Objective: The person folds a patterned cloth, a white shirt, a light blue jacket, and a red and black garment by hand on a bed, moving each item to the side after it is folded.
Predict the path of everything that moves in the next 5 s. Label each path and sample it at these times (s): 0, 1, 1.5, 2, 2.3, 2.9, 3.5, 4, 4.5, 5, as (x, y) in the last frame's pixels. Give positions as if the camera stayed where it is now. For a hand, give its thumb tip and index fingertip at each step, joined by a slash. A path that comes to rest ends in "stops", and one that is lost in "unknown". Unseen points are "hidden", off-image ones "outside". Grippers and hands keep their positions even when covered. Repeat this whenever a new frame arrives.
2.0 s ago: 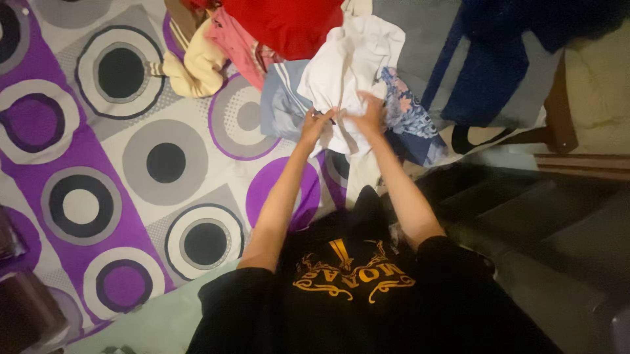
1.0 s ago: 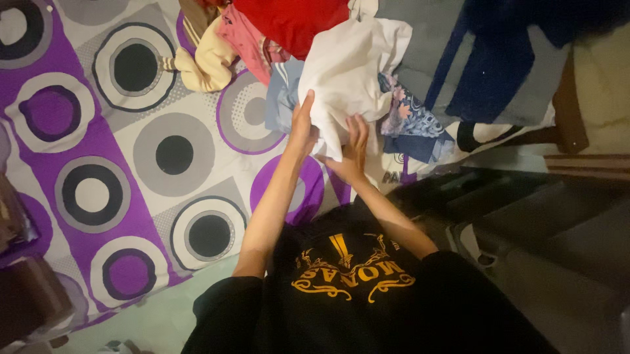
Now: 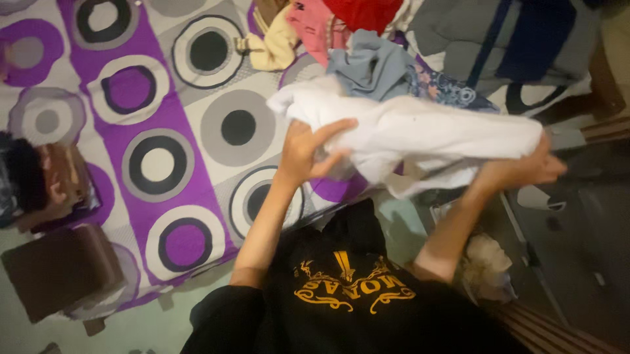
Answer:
white zip-up shirt with butterfly print: (408, 133) (256, 182) (243, 167) (247, 178) (255, 183) (247, 177) (243, 176) (249, 179) (264, 190) (258, 193)
left hand: (346, 150)/(348, 126) (181, 238)/(180, 231) (203, 224)/(193, 228) (206, 239)/(204, 248) (221, 250)/(215, 257) (207, 214)/(199, 213) (225, 215)/(229, 212) (231, 212)/(230, 214) (235, 216)/(236, 215) (221, 219)/(228, 218)

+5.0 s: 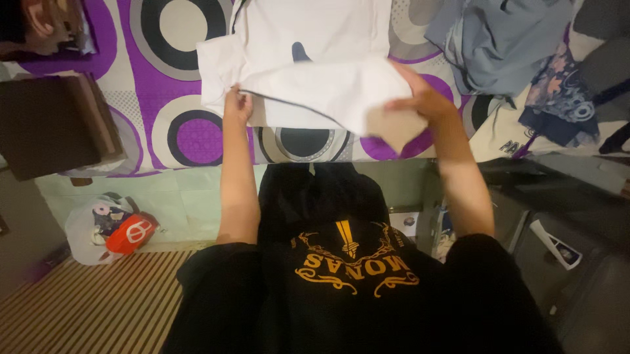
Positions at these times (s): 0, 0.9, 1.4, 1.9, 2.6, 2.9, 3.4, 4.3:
white zip-up shirt with butterfly print: (310, 71) (308, 71) (307, 71) (303, 66) (301, 60) (303, 51) (311, 31) (304, 12)
left hand: (237, 82)/(245, 84) (279, 67)/(288, 64) (231, 90)/(247, 90) (259, 116)/(256, 119) (247, 107)/(246, 120) (272, 84)/(280, 88) (249, 25)/(239, 13) outside
right hand: (387, 103)/(385, 59) (359, 118)/(352, 98) (407, 122)/(406, 94) (430, 87)/(436, 79) (441, 84)/(443, 81) (339, 84)/(347, 70) (388, 41)/(390, 34) (402, 8)/outside

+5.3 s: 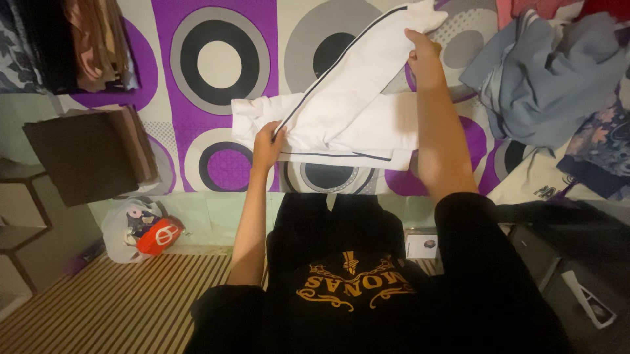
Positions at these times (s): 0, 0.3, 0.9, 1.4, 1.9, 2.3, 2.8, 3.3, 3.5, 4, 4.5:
white zip-up shirt with butterfly print: (330, 120) (337, 117) (363, 144) (367, 140) (365, 142) (345, 143) (335, 143) (330, 142) (331, 138) (315, 131) (304, 133)
left hand: (283, 128)/(281, 122) (278, 129)/(276, 121) (291, 154)/(295, 145) (330, 130)/(315, 121) (294, 123)/(296, 121) (282, 107)/(285, 103) (340, 140)/(335, 125) (369, 154)/(362, 132) (363, 153)/(356, 130) (321, 129)/(333, 123) (322, 152)/(321, 129)
right hand: (408, 30)/(410, 33) (420, 46)/(421, 41) (470, 198)/(472, 186) (518, 143)/(514, 133) (506, 150)/(517, 144) (353, 174)/(367, 151) (399, 146)/(418, 131) (390, 155)/(396, 138) (376, 152)/(393, 135) (324, 147)/(363, 118) (324, 130)/(333, 110)

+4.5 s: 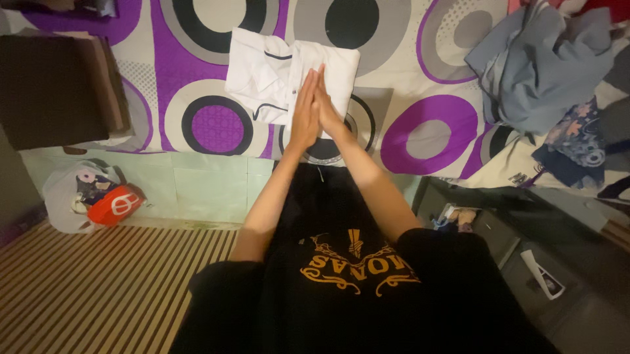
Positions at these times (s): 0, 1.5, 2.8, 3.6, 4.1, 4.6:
white zip-up shirt with butterfly print: (293, 81) (280, 102) (222, 187) outside outside outside
left hand: (314, 98)/(314, 76) (267, 99)/(257, 92) (194, 191)/(212, 179) outside outside outside
right hand: (313, 83)/(324, 65) (280, 127)/(280, 111) (249, 168)/(243, 166) outside outside outside

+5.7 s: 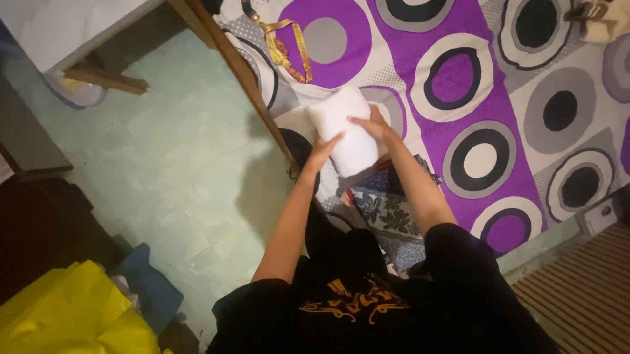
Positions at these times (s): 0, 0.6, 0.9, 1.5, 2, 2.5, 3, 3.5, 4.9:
white zip-up shirt with butterfly print: (345, 131) (357, 112) (627, 173) stops
left hand: (342, 135)/(336, 121) (352, 136)/(328, 116) (374, 197)/(374, 165) outside/(449, 323) outside outside outside outside outside
right hand: (348, 118)/(366, 103) (374, 123)/(401, 94) (422, 190)/(447, 164) outside/(463, 340) outside outside outside outside outside

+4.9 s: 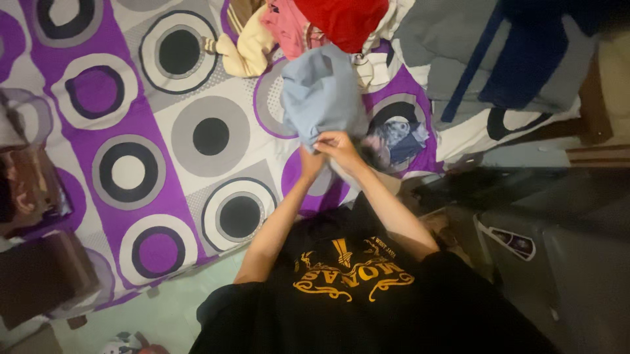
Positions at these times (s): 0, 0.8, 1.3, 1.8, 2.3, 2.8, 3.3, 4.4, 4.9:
light blue varsity jacket with cream sleeves: (323, 98) (281, 142) (282, 145) (242, 171) (159, 180) (181, 175) (208, 197) (205, 198) (203, 199)
left hand: (329, 149)/(317, 132) (245, 141)/(229, 150) (271, 178)/(260, 158) (196, 202)/(189, 191) (130, 234)/(118, 243) (187, 226)/(173, 234) (155, 244)/(142, 248) (123, 155)/(119, 153) (142, 153)/(143, 152)
right hand: (320, 145)/(317, 141) (313, 113)/(309, 116) (306, 115)/(298, 118) (270, 124)/(268, 101) (153, 169)/(139, 146) (238, 210)/(244, 209) (270, 185)/(275, 186) (236, 118)/(243, 126) (225, 84)/(234, 77)

